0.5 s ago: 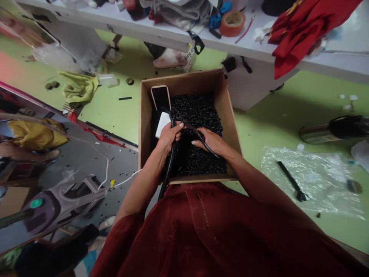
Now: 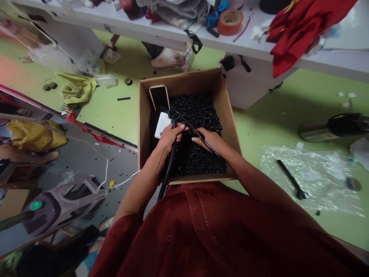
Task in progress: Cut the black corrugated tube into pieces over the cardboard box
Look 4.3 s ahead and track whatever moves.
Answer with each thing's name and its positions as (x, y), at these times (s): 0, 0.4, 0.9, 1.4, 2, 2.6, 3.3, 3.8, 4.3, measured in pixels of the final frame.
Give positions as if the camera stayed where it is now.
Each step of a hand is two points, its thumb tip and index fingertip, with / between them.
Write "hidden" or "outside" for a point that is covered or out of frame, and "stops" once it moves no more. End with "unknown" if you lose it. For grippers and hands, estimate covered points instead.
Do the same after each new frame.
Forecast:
large black-handled scissors: (197, 134) (197, 134) (197, 135) (197, 135) (197, 135) (197, 137) (208, 123) stops
long black corrugated tube: (170, 163) (170, 163) (170, 162) (170, 163) (171, 163) (171, 164) (172, 165) (174, 169) (175, 167)
left hand: (187, 125)/(182, 126) (186, 125)/(181, 125) (186, 126)/(181, 125) (187, 126)/(181, 126) (187, 125)/(183, 125) (187, 126)/(183, 126) (193, 135)/(191, 135) (200, 138)/(201, 135) (198, 139)/(199, 134)
right hand: (194, 140)/(194, 134) (193, 140)/(195, 135) (192, 143)/(194, 133) (191, 144)/(193, 134) (192, 140)/(193, 136) (193, 141)/(195, 139) (202, 128)/(206, 127) stops

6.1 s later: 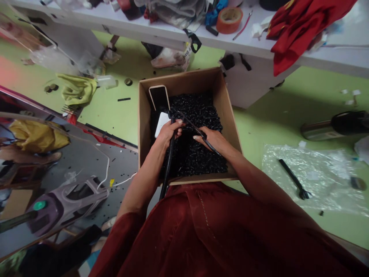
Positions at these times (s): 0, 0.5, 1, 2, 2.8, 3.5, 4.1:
large black-handled scissors: (199, 133) (199, 134) (198, 134) (199, 135) (198, 135) (212, 122) (218, 120)
long black corrugated tube: (169, 162) (168, 161) (169, 161) (171, 162) (172, 163) (173, 164) (178, 179)
left hand: (184, 122)/(181, 122) (181, 121)/(180, 122) (184, 122)/(180, 122) (188, 122)/(184, 122) (188, 123)/(185, 123) (195, 128)/(190, 130) (212, 146)/(214, 147)
right hand: (195, 138)/(197, 134) (194, 139)/(197, 135) (192, 142)/(195, 133) (190, 141)/(193, 133) (195, 139)/(196, 137) (205, 126)/(207, 124) (210, 122)/(211, 122)

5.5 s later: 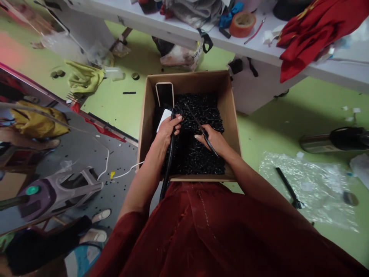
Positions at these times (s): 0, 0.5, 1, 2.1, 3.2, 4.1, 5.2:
large black-handled scissors: (202, 131) (201, 135) (201, 135) (203, 129) (231, 115) (228, 116) (223, 119)
long black corrugated tube: (169, 158) (170, 158) (172, 158) (170, 161) hidden (165, 165) (162, 164)
left hand: (184, 116)/(179, 118) (186, 117)/(182, 119) (188, 119)/(184, 119) (192, 124)/(187, 125) (222, 127)/(222, 128) (193, 142)/(191, 142) (189, 135)/(187, 135)
right hand: (196, 137)/(198, 130) (194, 139)/(196, 132) (196, 138)/(197, 135) (200, 135)/(201, 133) (223, 117)/(220, 119) (220, 118)/(219, 121) (215, 121)/(215, 122)

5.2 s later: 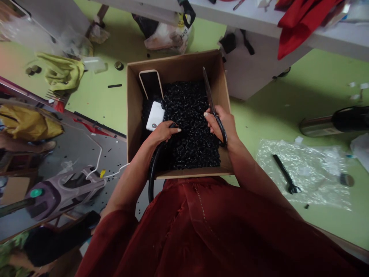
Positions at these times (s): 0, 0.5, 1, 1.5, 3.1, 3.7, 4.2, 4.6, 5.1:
large black-handled scissors: (213, 110) (225, 102) (220, 104) (201, 116) (197, 125) (196, 125) (195, 119) (201, 115) (202, 113)
long black corrugated tube: (154, 162) (164, 161) (172, 167) (162, 157) (165, 156) (164, 157) (167, 156) (175, 151) (177, 153)
left hand: (180, 130)/(178, 130) (198, 126)/(196, 124) (206, 134)/(205, 131) (182, 111)/(182, 110) (183, 113)/(183, 113) (182, 115)/(182, 116) (189, 114)/(190, 115) (204, 98)/(205, 95) (205, 102)/(205, 99)
right hand: (205, 113)/(206, 114) (214, 106)/(213, 108) (210, 109)/(210, 109) (195, 125)/(197, 116) (195, 130)/(196, 126) (197, 129)/(198, 126) (195, 126)/(196, 121) (199, 122)/(199, 116) (199, 121)/(198, 115)

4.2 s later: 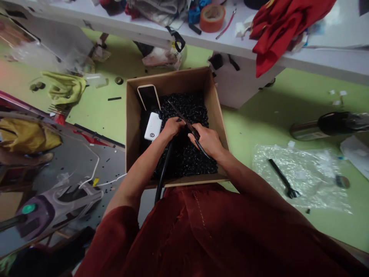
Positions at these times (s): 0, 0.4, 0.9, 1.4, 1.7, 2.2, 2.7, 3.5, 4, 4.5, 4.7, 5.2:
large black-handled scissors: (190, 129) (195, 124) (196, 123) (193, 126) (193, 126) (196, 123) (200, 119) (200, 121) (200, 120) (193, 125) (191, 129) (189, 133)
long black corrugated tube: (165, 165) (173, 159) (175, 161) (172, 164) (173, 163) (170, 158) (167, 166) (166, 169) (166, 172) (164, 166) stops
left hand: (185, 123)/(186, 124) (199, 108)/(199, 106) (200, 112)/(199, 109) (196, 118)/(195, 117) (201, 118)/(198, 115) (197, 111)/(195, 114) (193, 130)/(191, 127) (191, 132)/(190, 130) (190, 133)/(190, 131) (175, 122)/(174, 119) stops
right hand: (190, 135)/(191, 130) (193, 131)/(193, 125) (194, 130)/(193, 125) (192, 133)/(191, 128) (191, 133)/(191, 129) (194, 130)/(194, 125) (193, 128)/(195, 124) (192, 131)/(192, 124) (191, 130)/(192, 126) (184, 137)/(188, 124) (184, 141)/(187, 129) (183, 144)/(186, 132)

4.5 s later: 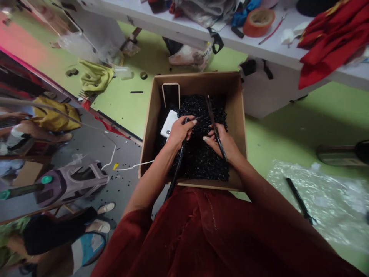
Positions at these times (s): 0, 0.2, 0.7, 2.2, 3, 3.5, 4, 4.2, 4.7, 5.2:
large black-handled scissors: (214, 128) (211, 132) (208, 135) (207, 138) (217, 127) (221, 126) (220, 126) (220, 125) (218, 128) (212, 132)
long black corrugated tube: (179, 163) (178, 162) (179, 162) (177, 162) (178, 155) (180, 150) (176, 150) (179, 147) (184, 154) (183, 158)
left hand: (198, 122)/(196, 119) (196, 119)/(193, 117) (197, 121)/(194, 119) (195, 123)/(191, 123) (203, 112)/(202, 112) (211, 104)/(213, 103) (211, 104)/(211, 106) (209, 104)/(210, 104) (205, 105)/(200, 106) (203, 114)/(199, 113)
right hand: (204, 139)/(209, 127) (202, 142)/(207, 130) (200, 145)/(205, 134) (206, 143)/(207, 141) (211, 132)/(211, 132) (214, 131)/(214, 129) (214, 131)/(213, 128) (214, 131)/(213, 128) (209, 134)/(212, 127) (204, 138)/(208, 131)

